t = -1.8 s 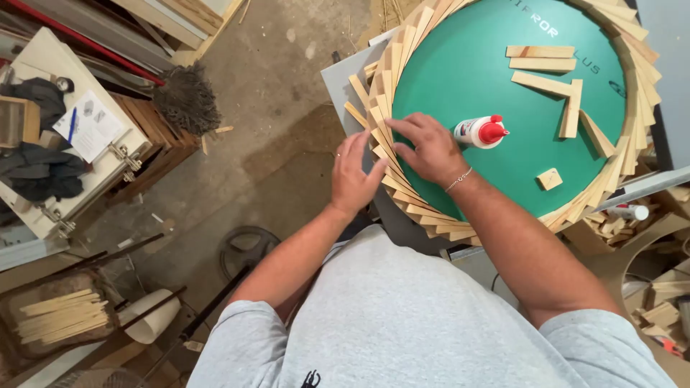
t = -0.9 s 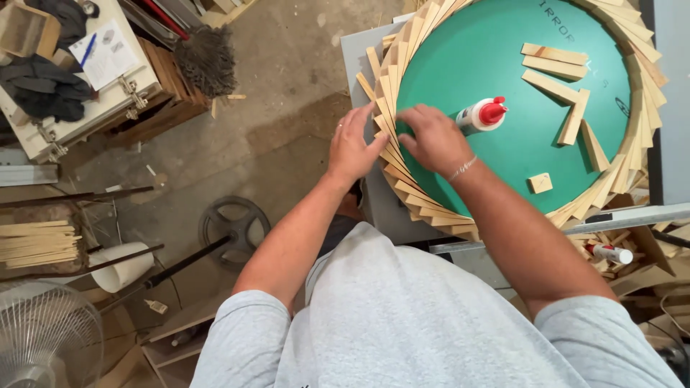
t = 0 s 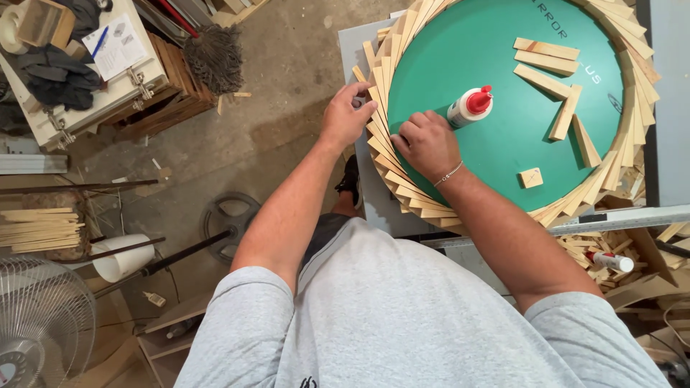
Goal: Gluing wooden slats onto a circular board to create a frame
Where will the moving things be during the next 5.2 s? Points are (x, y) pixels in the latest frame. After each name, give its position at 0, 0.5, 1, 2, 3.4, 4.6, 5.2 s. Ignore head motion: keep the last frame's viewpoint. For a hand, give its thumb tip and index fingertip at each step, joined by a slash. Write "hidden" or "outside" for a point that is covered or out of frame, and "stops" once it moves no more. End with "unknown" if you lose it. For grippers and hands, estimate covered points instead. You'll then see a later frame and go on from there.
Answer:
left hand: (375, 105)/(369, 86) (376, 102)/(368, 82) (383, 115)/(368, 82) (386, 120)/(369, 83) (376, 124)/(367, 104) (371, 114)/(363, 98) (377, 119)/(363, 95)

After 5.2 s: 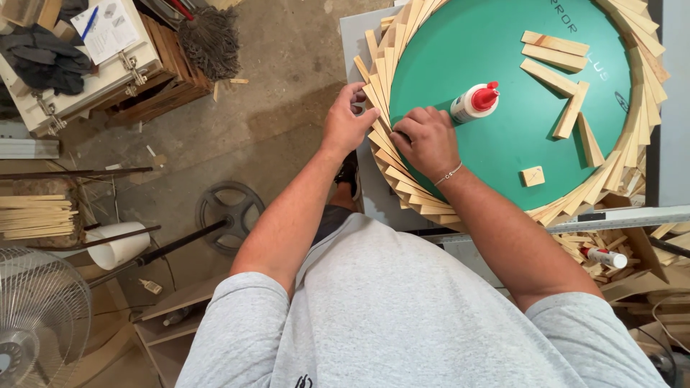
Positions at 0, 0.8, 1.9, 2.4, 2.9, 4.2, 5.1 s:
pale wooden slat: (383, 131) (383, 131) (383, 131) (383, 131) (383, 131) (375, 117) (377, 118)
left hand: (379, 111)/(365, 85) (379, 111)/(365, 83) (369, 103)/(363, 80) (368, 123)/(360, 114) (368, 119)/(362, 111) (372, 116)/(358, 91) (372, 113)/(368, 102)
right hand: (392, 132)/(398, 131) (392, 132)/(395, 129) (395, 130)/(397, 123) (404, 155)/(406, 148) (395, 150)/(397, 147) (390, 132)/(394, 134) (384, 128)/(394, 125)

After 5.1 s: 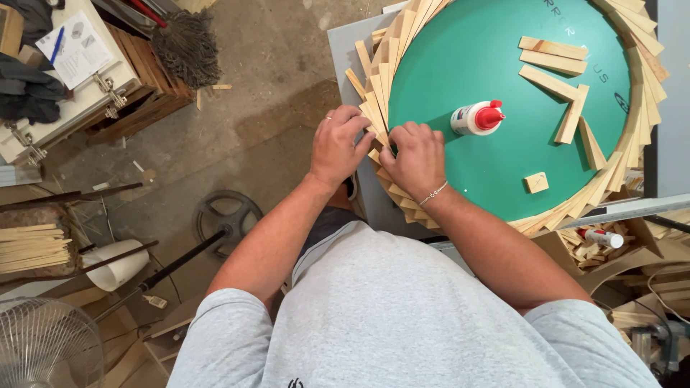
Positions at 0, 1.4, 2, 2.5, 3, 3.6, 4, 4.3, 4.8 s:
left hand: (373, 137)/(367, 127) (370, 135)/(360, 102) (371, 136)/(377, 110) (370, 136)/(376, 109) (369, 136)/(374, 108) (368, 134)/(365, 89) (368, 135)/(364, 88) (370, 136)/(363, 91) (351, 131)/(349, 117)
right hand: (386, 150)/(396, 147) (386, 152)/(391, 142) (399, 155)/(397, 144) (394, 156)/(393, 145) (398, 158)/(392, 146) (393, 156)/(393, 142) (386, 153)/(389, 141) (386, 152)/(388, 141) (409, 164)/(408, 158)

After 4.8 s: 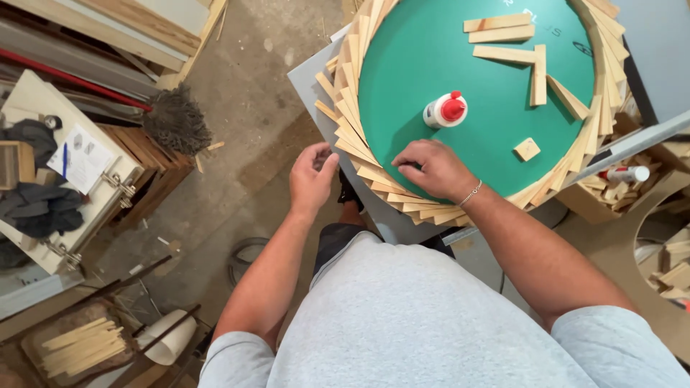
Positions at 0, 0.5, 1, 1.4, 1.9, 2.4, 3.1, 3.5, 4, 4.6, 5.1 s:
left hand: (335, 157)/(329, 145) (383, 193)/(374, 172) (382, 193)/(375, 176) (350, 165)/(331, 145) (359, 163)/(352, 158) (360, 165)/(355, 162) (353, 161)/(353, 160) (344, 161)/(349, 155) (356, 153)/(335, 133) (340, 146)/(333, 134) (343, 136)/(333, 120)
right hand: (398, 170)/(395, 166) (411, 196)/(413, 190) (412, 191)/(413, 189) (400, 177)/(395, 169) (401, 180)/(399, 179) (400, 186)/(399, 181) (399, 186)/(403, 181) (398, 180)/(400, 176) (380, 168)/(382, 164) (386, 166)/(383, 160) (375, 158)/(377, 156)

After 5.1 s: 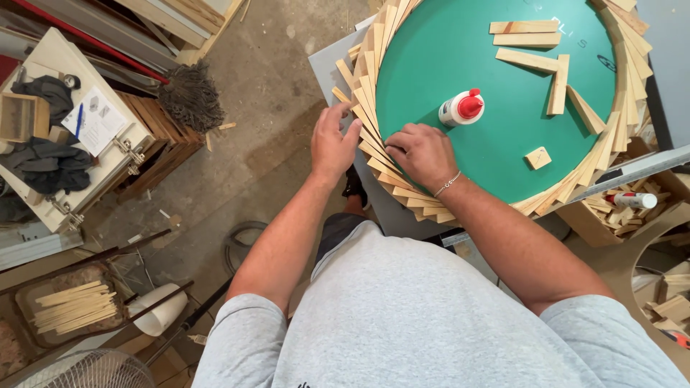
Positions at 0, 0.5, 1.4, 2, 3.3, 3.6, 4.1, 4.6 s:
left hand: (358, 123)/(350, 106) (357, 120)/(354, 113) (350, 118)/(353, 110) (355, 102)/(353, 91) (349, 104)/(354, 92) (348, 104)/(354, 93) (345, 103)/(352, 91) (349, 107)/(349, 103)

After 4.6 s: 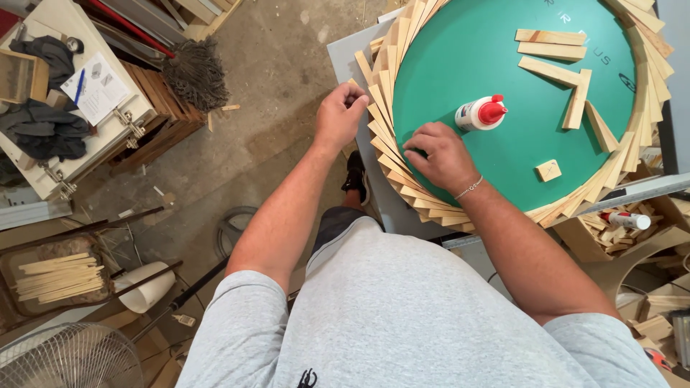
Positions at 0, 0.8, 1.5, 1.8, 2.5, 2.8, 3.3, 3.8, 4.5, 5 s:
pale wooden slat: (381, 122) (382, 122) (381, 122) (380, 120) (380, 120) (382, 121) (383, 106) stops
left hand: (366, 100)/(366, 95) (365, 105)/(368, 104) (365, 106)/(367, 103) (366, 104)/(367, 102) (367, 101)/(368, 97) (369, 106)/(368, 97) (403, 177)/(401, 168) (457, 226)/(459, 212) (463, 234)/(463, 219) (461, 233)/(465, 222)
right hand: (406, 152)/(405, 148) (407, 152)/(404, 153) (406, 154)/(404, 154) (406, 154)/(404, 153) (408, 149)/(405, 142) (414, 152)/(408, 142) (575, 202)/(583, 208) (481, 248)/(485, 230) (510, 204)/(501, 198) (644, 235)/(632, 265)

